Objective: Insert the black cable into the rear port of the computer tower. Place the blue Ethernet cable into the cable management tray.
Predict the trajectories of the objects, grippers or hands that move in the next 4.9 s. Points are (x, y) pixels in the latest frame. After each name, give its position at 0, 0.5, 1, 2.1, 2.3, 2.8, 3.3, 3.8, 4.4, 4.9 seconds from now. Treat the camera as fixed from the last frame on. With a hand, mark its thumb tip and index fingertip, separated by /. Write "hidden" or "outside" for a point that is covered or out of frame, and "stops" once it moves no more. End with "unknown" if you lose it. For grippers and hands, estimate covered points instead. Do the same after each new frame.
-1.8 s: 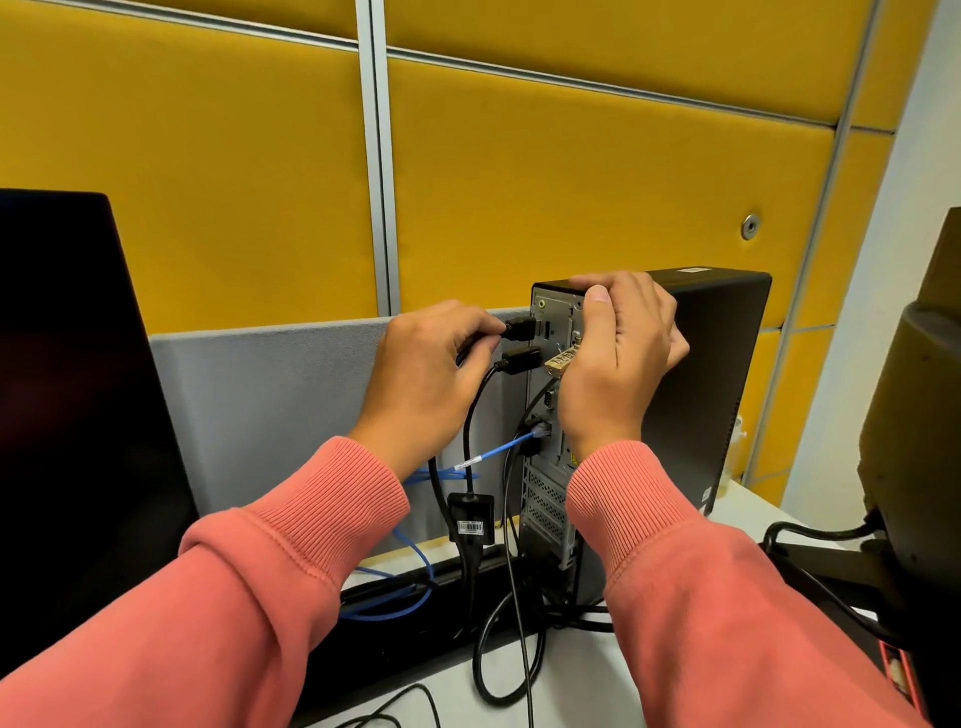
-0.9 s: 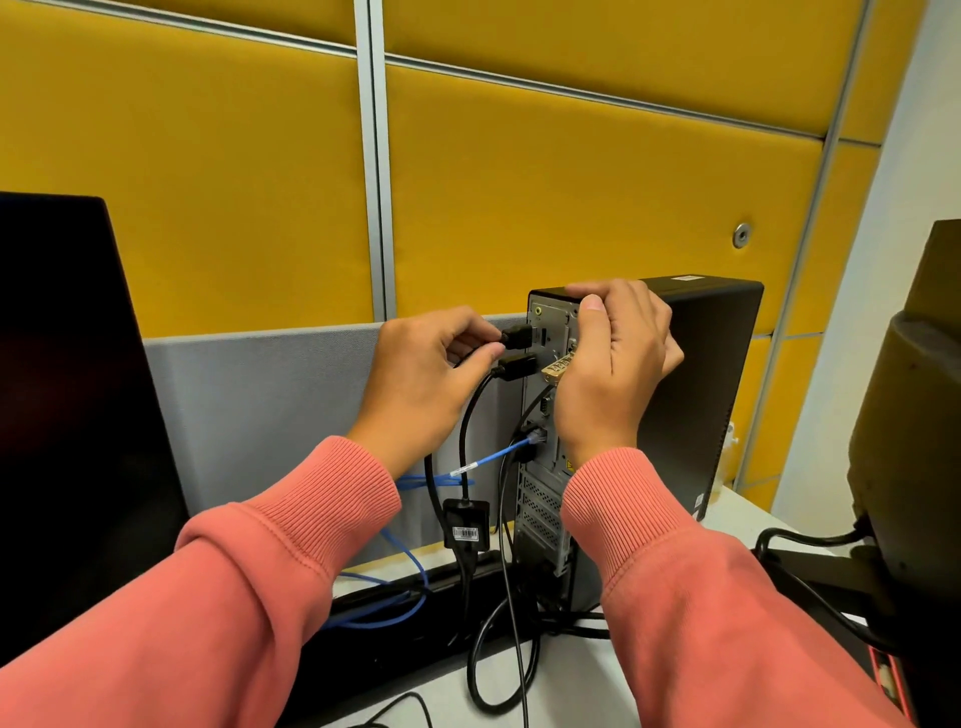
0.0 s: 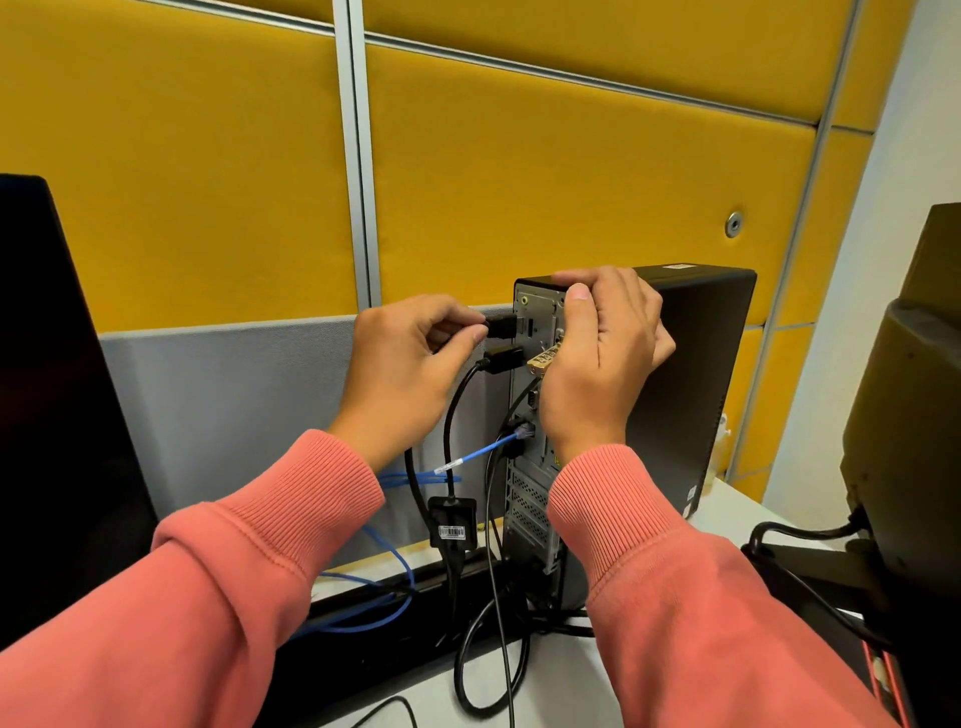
thick black display cable: (411, 474) (415, 478) (422, 485) (424, 482) (429, 498) (424, 463) stops
blue Ethernet cable: (390, 480) (390, 480) (390, 480) (390, 480) (390, 480) (390, 480) (390, 480) (390, 480) (322, 506) (279, 563)
left hand: (479, 328)/(481, 324) (482, 334)/(487, 328) (486, 337)/(486, 332) (492, 335)/(494, 328) (466, 356)/(495, 315) (344, 562)/(375, 482) (223, 727)/(241, 642) (212, 699)/(243, 723) (246, 635)/(253, 604) (258, 599)/(268, 599)
right hand: (587, 290)/(553, 288) (586, 289)/(552, 286) (586, 290)/(552, 287) (581, 292)/(551, 287) (580, 296)/(553, 293) (550, 304)/(558, 281) (324, 696)/(300, 676) (337, 609)/(336, 622) (339, 577)/(356, 547) (318, 645)/(350, 673)

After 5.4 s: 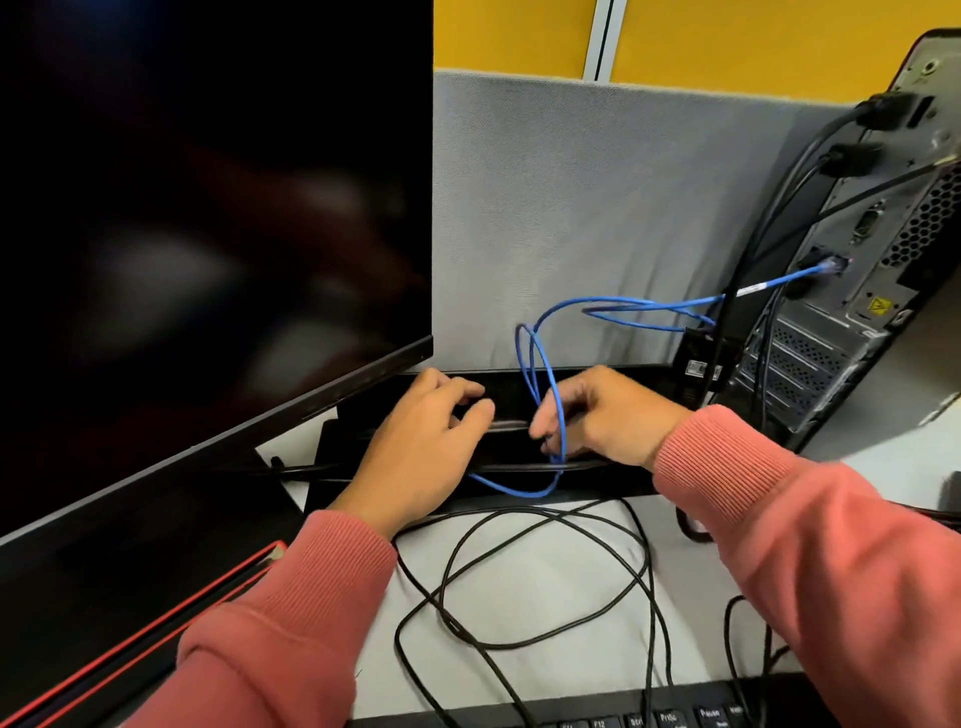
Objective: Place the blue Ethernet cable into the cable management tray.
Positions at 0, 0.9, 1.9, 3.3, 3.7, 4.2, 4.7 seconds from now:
blue Ethernet cable: (538, 353) (569, 323) (522, 375) (523, 395) (550, 417) (574, 399) (589, 438)
left hand: (492, 399)/(490, 392) (433, 424)/(475, 386) (477, 414)/(463, 410) (504, 434)/(518, 418) (510, 441)/(510, 442) (537, 426)/(460, 485) (487, 430)/(532, 423)
right hand: (554, 448)/(538, 436) (555, 361)/(546, 344) (566, 440)/(550, 448) (559, 454)/(534, 458) (555, 459)/(543, 465) (597, 377)/(569, 385) (623, 403)/(615, 432)

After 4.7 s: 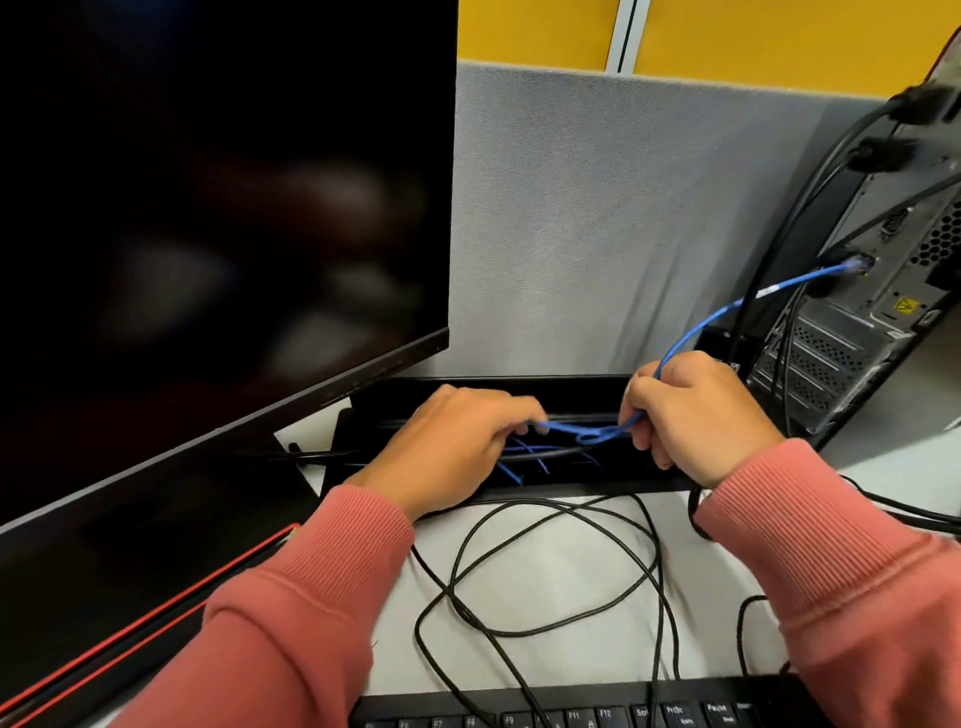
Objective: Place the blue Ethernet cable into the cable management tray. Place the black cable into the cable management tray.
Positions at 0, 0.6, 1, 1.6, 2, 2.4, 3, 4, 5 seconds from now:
blue Ethernet cable: (601, 432) (572, 432) (554, 430) (556, 420) (557, 428) (562, 424) (558, 417) (579, 429) (579, 429)
thin black keyboard cable: (541, 567) (541, 567) (541, 567) (541, 567) (541, 567) (541, 567) (541, 567) (555, 599) (583, 624)
left hand: (499, 422)/(544, 416) (517, 432)/(511, 443) (506, 428)/(502, 428) (481, 426)/(503, 432) (535, 432)/(535, 430) (538, 440)/(524, 442) (514, 421)/(508, 436) (462, 520)/(472, 488) (425, 514)/(459, 473)
right hand: (636, 399)/(627, 427) (574, 430)/(573, 427) (544, 436)/(548, 450) (544, 426)/(557, 432) (552, 435)/(548, 434) (554, 431)/(550, 453) (549, 423)/(551, 434) (616, 553)/(603, 557) (710, 642)/(722, 662)

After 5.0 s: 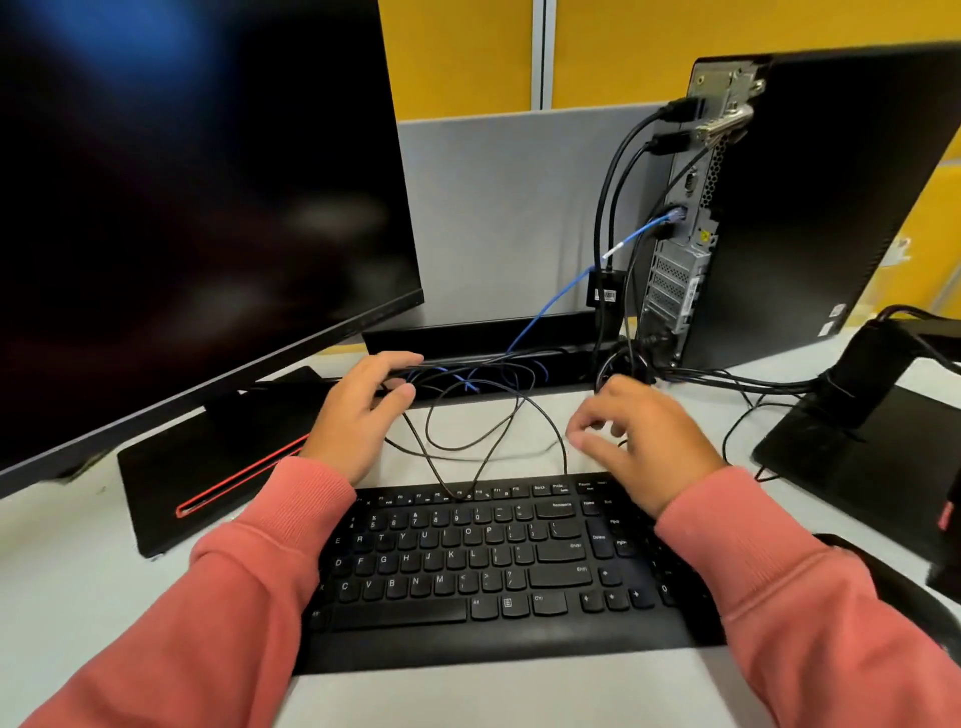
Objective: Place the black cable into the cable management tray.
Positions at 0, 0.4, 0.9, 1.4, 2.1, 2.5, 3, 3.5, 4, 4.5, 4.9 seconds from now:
thin black keyboard cable: (480, 413) (499, 356) (512, 375) (524, 390) (490, 387) (501, 365) (506, 358) (487, 376) (482, 388) (483, 383) (479, 359)
left hand: (407, 386)/(425, 362) (407, 413)/(412, 393) (489, 461)/(494, 409) (477, 379)/(475, 390) (471, 381)/(472, 397) (489, 373)/(471, 364) (481, 359)/(480, 373) (447, 373)/(449, 378) (455, 380)/(452, 379) (463, 382)/(450, 401) (458, 377)/(451, 392)
right hand: (567, 435)/(571, 442) (643, 270)/(623, 270) (628, 286)/(601, 274) (604, 302)/(598, 237) (527, 381)/(504, 380) (517, 373)/(512, 379) (533, 357)/(519, 355) (509, 364)/(491, 362) (502, 381)/(510, 391) (504, 390)/(482, 389) (516, 346)/(494, 352)

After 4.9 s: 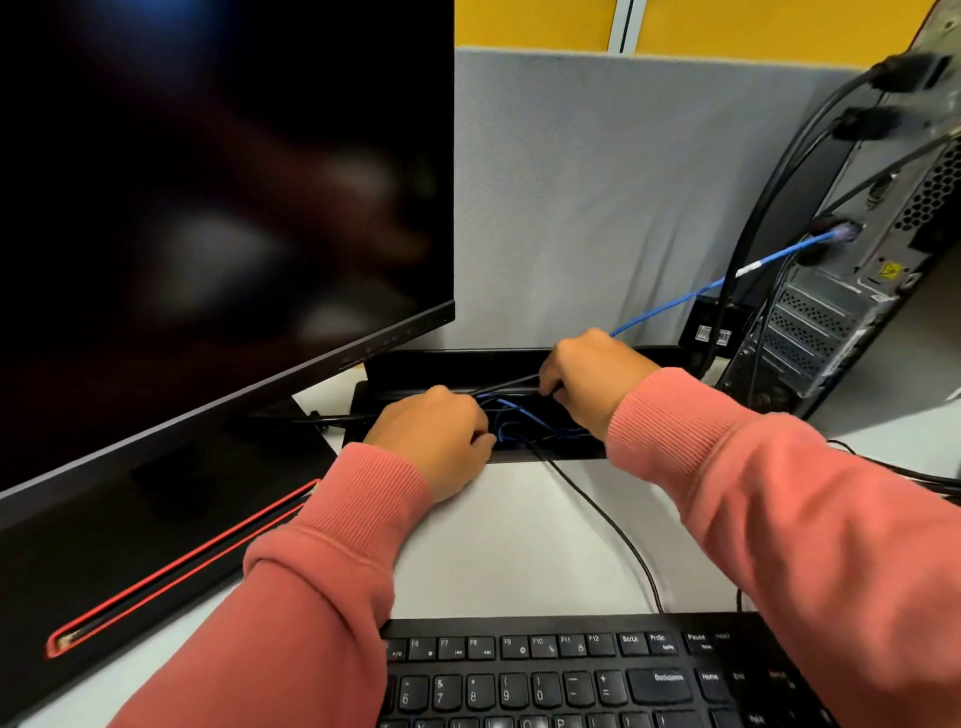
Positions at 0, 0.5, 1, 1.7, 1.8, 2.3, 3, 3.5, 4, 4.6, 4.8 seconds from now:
thin black keyboard cable: (510, 390) (506, 408) (489, 394) (511, 382) (491, 394) (498, 404) (526, 426) (520, 414) (523, 429) (513, 433) (511, 441)
left hand: (489, 422)/(477, 438) (484, 413)/(490, 387) (479, 417)/(473, 422) (497, 387)/(472, 409) (488, 400)/(477, 396) (476, 418)/(483, 416) (502, 408)/(480, 430) (497, 428)/(471, 445) (507, 424)/(466, 451) (497, 433)/(485, 450) (501, 435)/(508, 427)
right hand: (570, 386)/(537, 389) (541, 406)/(516, 409) (521, 415)/(498, 421) (542, 362)/(532, 375) (521, 384)/(508, 397) (518, 405)/(495, 407) (545, 480)/(545, 475) (530, 404)/(519, 405) (544, 433)/(543, 394) (524, 437)/(530, 445) (524, 432)/(524, 432)

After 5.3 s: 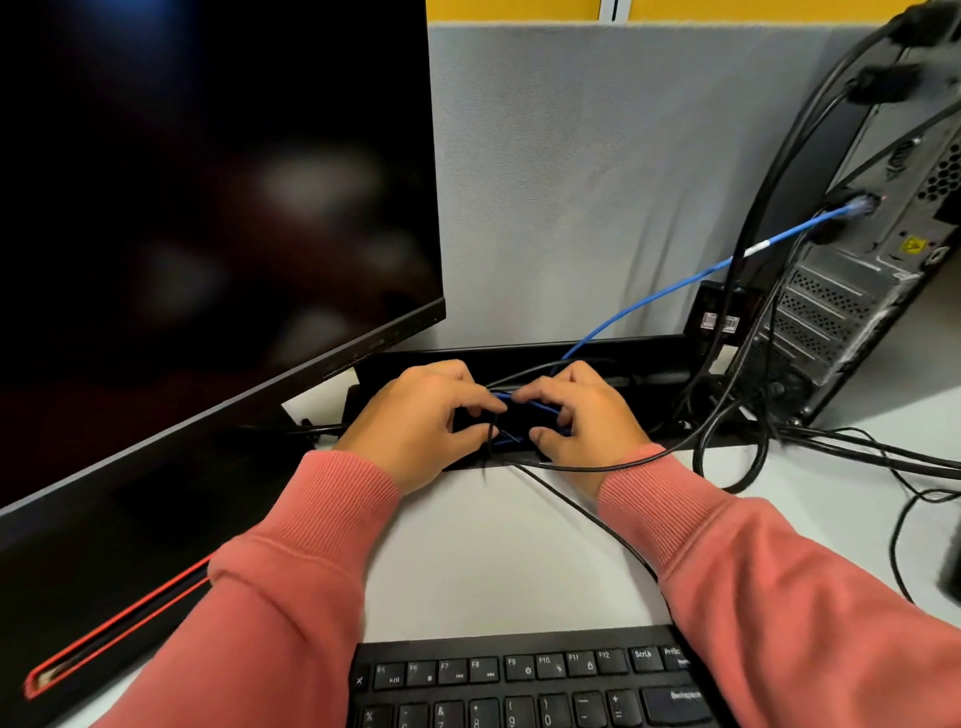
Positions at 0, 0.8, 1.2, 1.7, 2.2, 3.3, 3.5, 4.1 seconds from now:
thin black keyboard cable: (514, 459) (533, 431) (515, 466) (501, 480) (493, 390) (457, 328) (462, 338) (477, 392)
left hand: (493, 423)/(508, 402) (499, 425)/(471, 449) (483, 406)/(488, 415) (473, 432)/(476, 435) (466, 392)/(456, 397) (407, 375)/(405, 402) (389, 390)/(381, 414) (410, 394)/(410, 407)
right hand: (532, 429)/(515, 397) (514, 442)/(525, 459) (535, 453)/(533, 384) (521, 534)/(486, 415) (523, 432)/(490, 371) (499, 325)/(490, 324) (484, 324)/(484, 318) (532, 428)/(526, 436)

